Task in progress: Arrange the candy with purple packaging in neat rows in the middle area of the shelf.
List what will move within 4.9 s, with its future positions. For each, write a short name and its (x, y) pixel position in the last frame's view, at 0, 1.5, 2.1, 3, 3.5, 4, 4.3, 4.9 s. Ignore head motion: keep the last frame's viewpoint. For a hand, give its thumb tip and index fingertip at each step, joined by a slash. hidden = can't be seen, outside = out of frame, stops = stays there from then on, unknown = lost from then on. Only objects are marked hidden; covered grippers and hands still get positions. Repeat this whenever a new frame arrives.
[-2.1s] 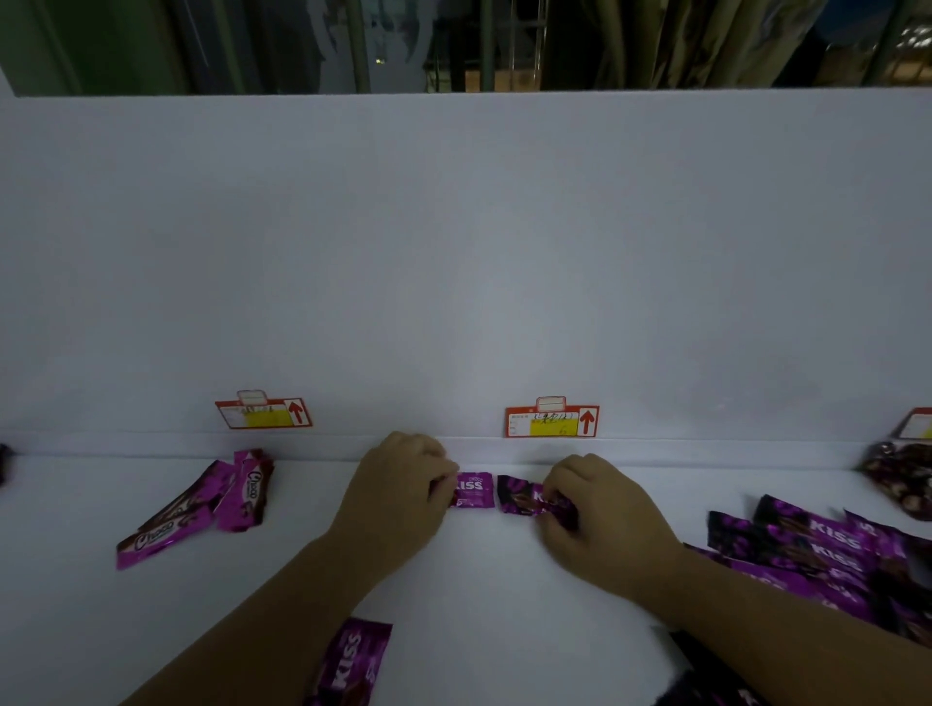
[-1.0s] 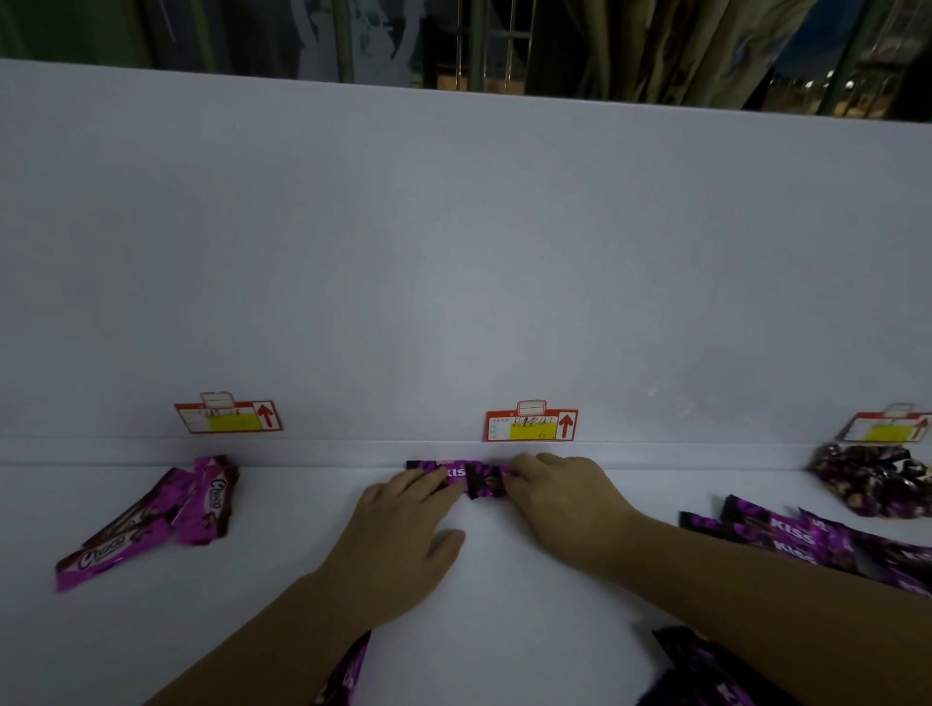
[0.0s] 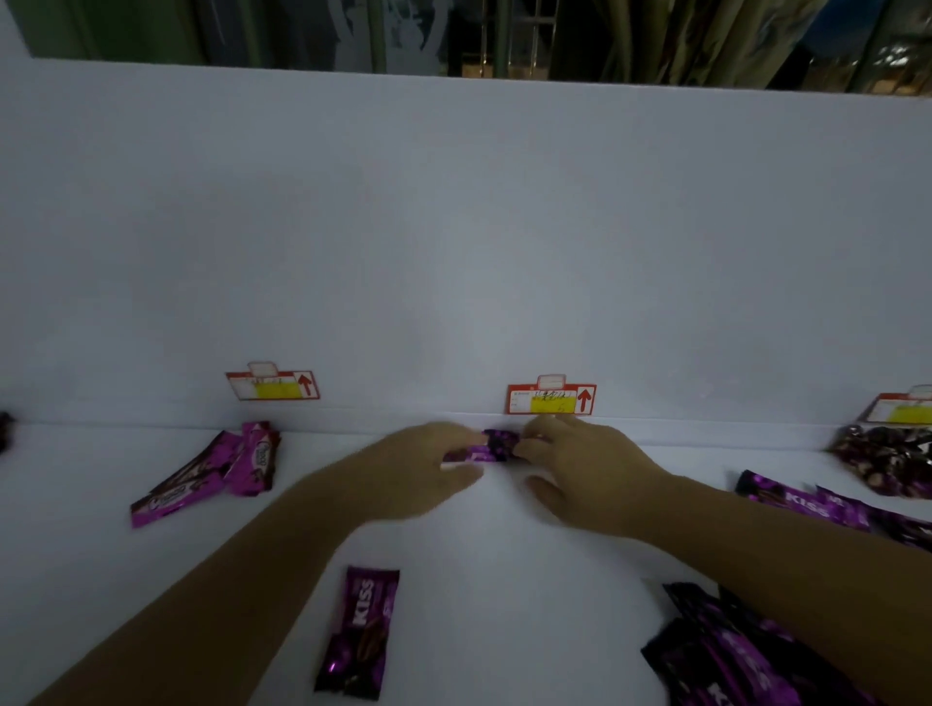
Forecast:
purple KISS candy packet: (358, 632) (569, 529) (573, 517) (569, 512) (574, 518) (649, 451) stops
purple KISS candy packet: hidden (697, 544) (627, 458) (577, 456) (573, 448) stops
left hand: (481, 461)/(490, 429) (563, 542)/(573, 511) (590, 525)/(567, 503) (582, 525)/(561, 468) (603, 533)/(576, 486) (624, 492)/(606, 450) (616, 497)/(603, 452) (608, 506)/(604, 493)
right hand: (523, 472)/(503, 442) (719, 538)/(723, 537) (630, 481)/(622, 442) (591, 480)/(589, 464) (588, 540)/(579, 515) (660, 471)/(644, 447) (664, 476)/(647, 454) (698, 459)/(682, 448)

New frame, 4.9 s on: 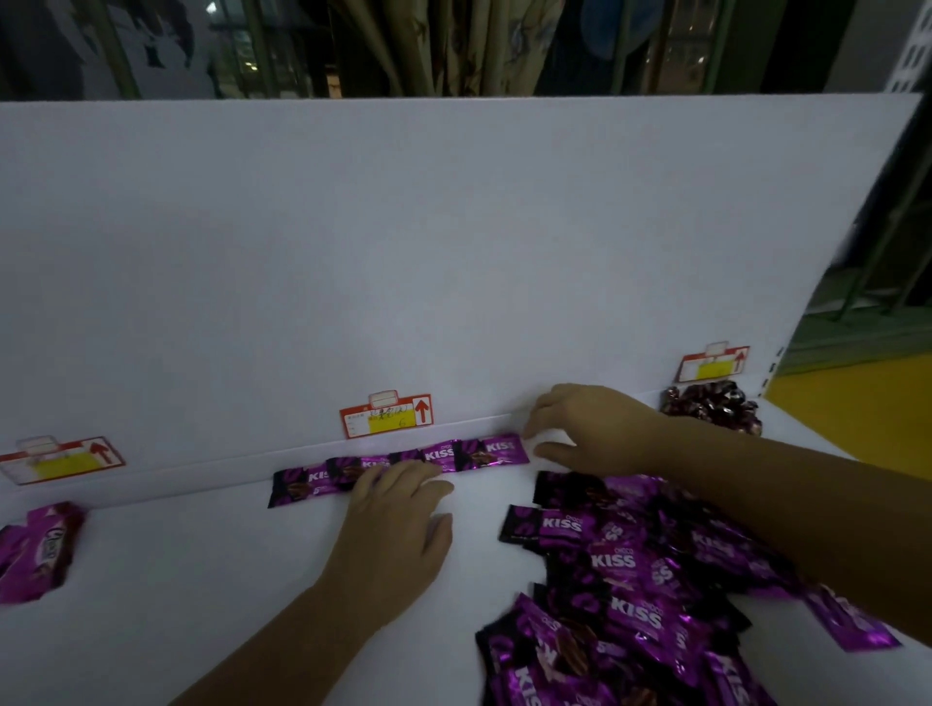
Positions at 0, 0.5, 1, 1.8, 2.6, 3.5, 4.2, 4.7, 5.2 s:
purple KISS candy packet: (546, 527) (555, 525) (525, 499) (319, 539) (298, 510) (291, 510) (285, 518) stops
purple KISS candy packet: hidden hidden (630, 588) (406, 565) (367, 521) (339, 504) (356, 506) stops
left hand: (446, 515)/(452, 500) (563, 539)/(577, 484) (514, 475)/(528, 494) (286, 525)/(304, 501) (315, 556)/(333, 489) (313, 538)/(325, 489) (366, 585)/(384, 547) outside/(587, 593) (563, 646)/(587, 602)
right hand: (533, 448)/(523, 439) (626, 542)/(626, 535) (616, 586)/(615, 550) (432, 575)/(428, 559) (391, 531)/(395, 519) (371, 520)/(373, 516) (544, 495)/(535, 495) outside/(578, 594) outside/(593, 627)

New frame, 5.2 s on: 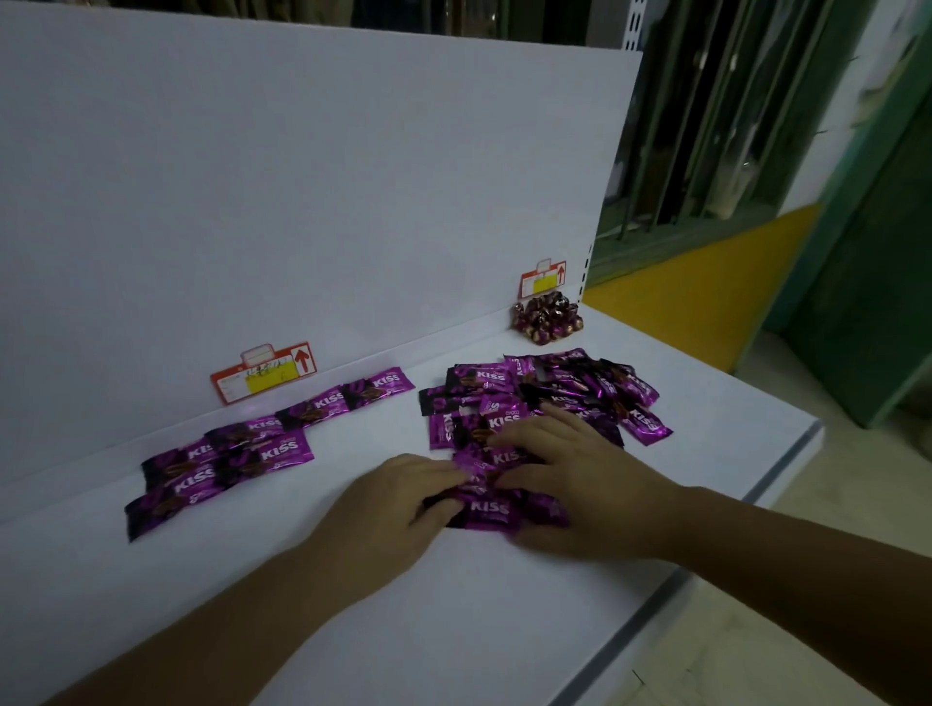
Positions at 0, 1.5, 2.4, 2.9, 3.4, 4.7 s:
purple KISS candy packet: (478, 509) (296, 497) (306, 498) (387, 386) (391, 404) (394, 406)
purple KISS candy packet: (536, 504) (375, 457) (328, 432) stops
left hand: (471, 495)/(482, 466) (280, 474)/(292, 504) (299, 488)/(322, 462) (322, 411)/(344, 419) (368, 441)/(366, 411) (549, 422)/(527, 357)
right hand: (507, 528)/(490, 482) (371, 467)/(378, 456) (331, 455)/(308, 448) (402, 398)/(389, 381) (401, 410)/(386, 397) (630, 398)/(625, 356)

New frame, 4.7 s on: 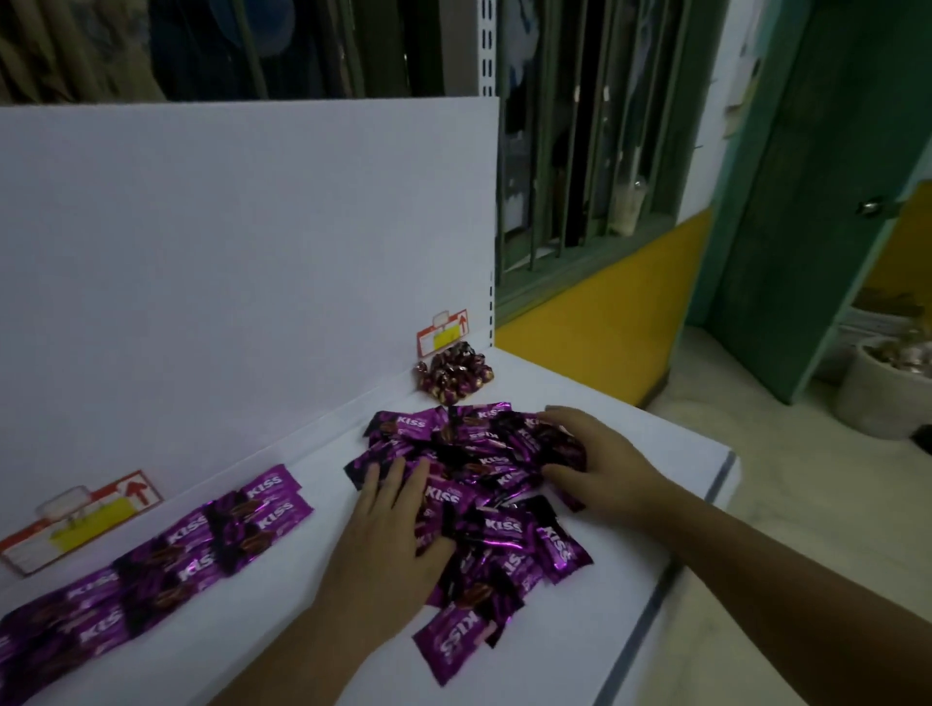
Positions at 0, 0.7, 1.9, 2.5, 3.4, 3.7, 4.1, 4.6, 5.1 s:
purple KISS candy packet: (555, 441) (583, 427) (544, 410) outside outside outside outside outside outside
purple KISS candy packet: hidden hidden (416, 449) outside outside outside outside (89, 686) (92, 692)
left hand: (452, 512)/(420, 437) (590, 567)/(565, 478) (430, 451)/(431, 441) outside outside outside outside outside outside
right hand: (542, 462)/(532, 413) (581, 443)/(586, 414) (544, 430)/(549, 406) outside outside outside/(95, 704) outside outside/(64, 698) outside/(75, 696)

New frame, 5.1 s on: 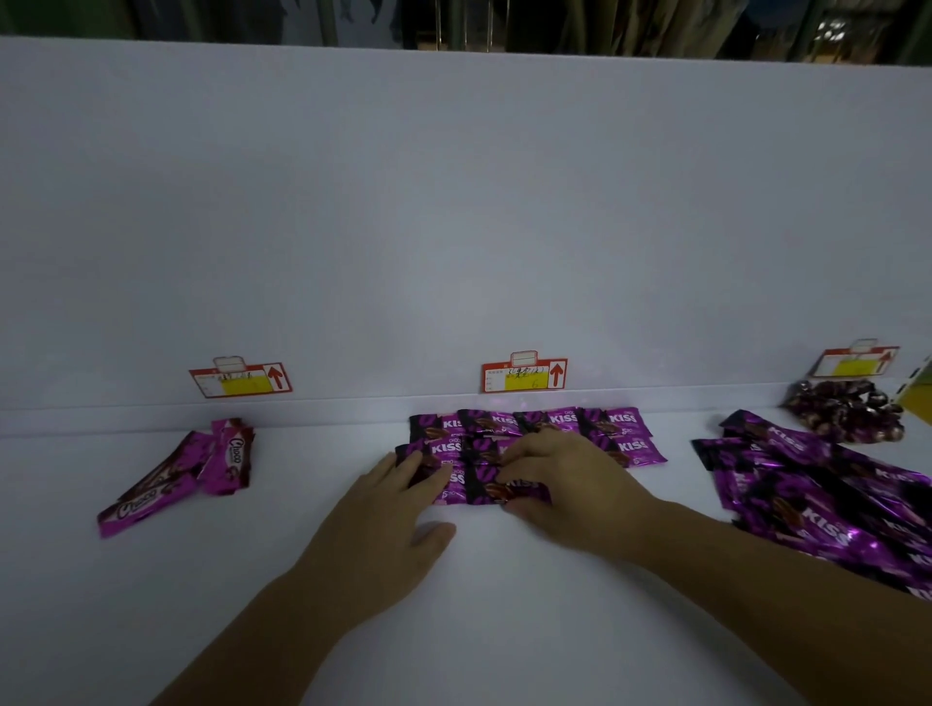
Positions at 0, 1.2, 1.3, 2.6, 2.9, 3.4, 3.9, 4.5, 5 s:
purple KISS candy packet: hidden (871, 677) (871, 677) (712, 553) (613, 540) (495, 447) (558, 479) (660, 482) (644, 484)
purple KISS candy packet: hidden hidden hidden outside (879, 631) (586, 488) (610, 491) (593, 483) (580, 482)
left hand: (458, 504)/(451, 439) (795, 668)/(767, 544) (868, 701)/(807, 548) (702, 565)/(720, 543) (616, 523)/(634, 516) (480, 433)/(494, 421) (527, 478)/(545, 459) (628, 530)/(608, 526) (628, 527)/(599, 532)
right hand: (506, 507)/(495, 483) (890, 571)/(832, 504) outside/(869, 535) outside (898, 669)/(855, 616) (587, 502)/(584, 485) (616, 526)/(601, 472) (658, 502)/(652, 479) (649, 495)/(642, 472)

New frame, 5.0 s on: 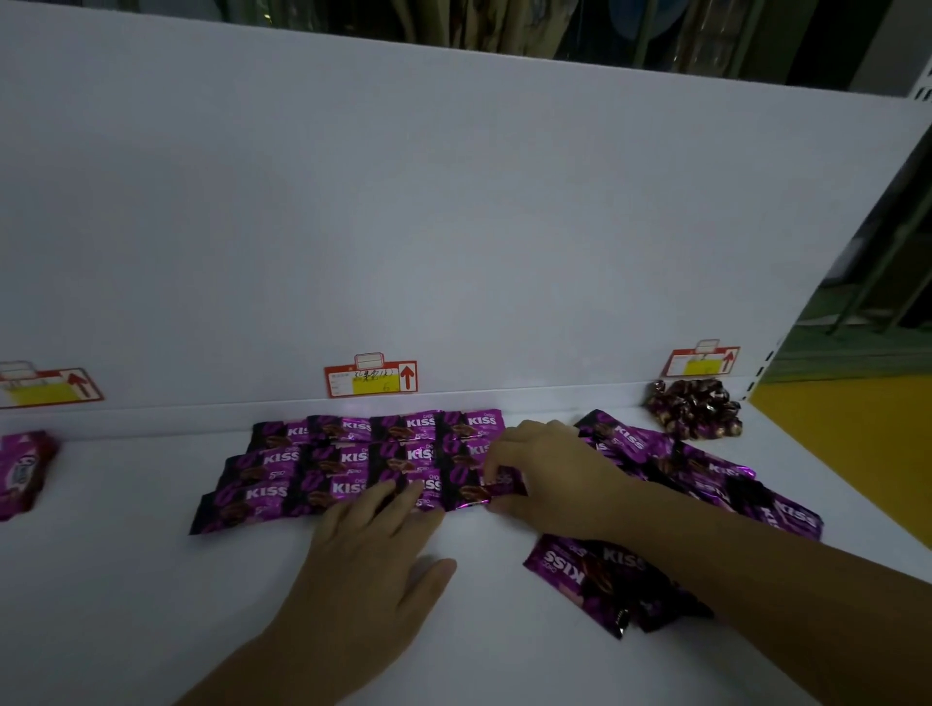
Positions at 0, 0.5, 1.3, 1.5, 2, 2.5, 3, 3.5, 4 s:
purple KISS candy packet: (580, 579) (580, 579) (578, 576) (545, 550) (283, 575) (108, 455) (155, 507) (200, 514) (255, 512)
purple KISS candy packet: hidden hidden (729, 584) (697, 553) (467, 571) (243, 593) (222, 568) stops
left hand: (440, 536)/(432, 540) (488, 625)/(519, 590) (597, 604)/(612, 560) (575, 592)/(559, 549) (320, 595)/(290, 555) (141, 444)/(143, 432) (180, 532)/(187, 445) (226, 531)/(228, 494) (254, 555)/(250, 546)
right hand: (483, 499)/(482, 475) (649, 481)/(642, 469) (726, 591)/(705, 581) (711, 543)/(711, 543) (465, 605)/(463, 560) (250, 628)/(256, 604) (226, 524)/(228, 490) (218, 548)/(249, 510) (272, 551)/(286, 494)

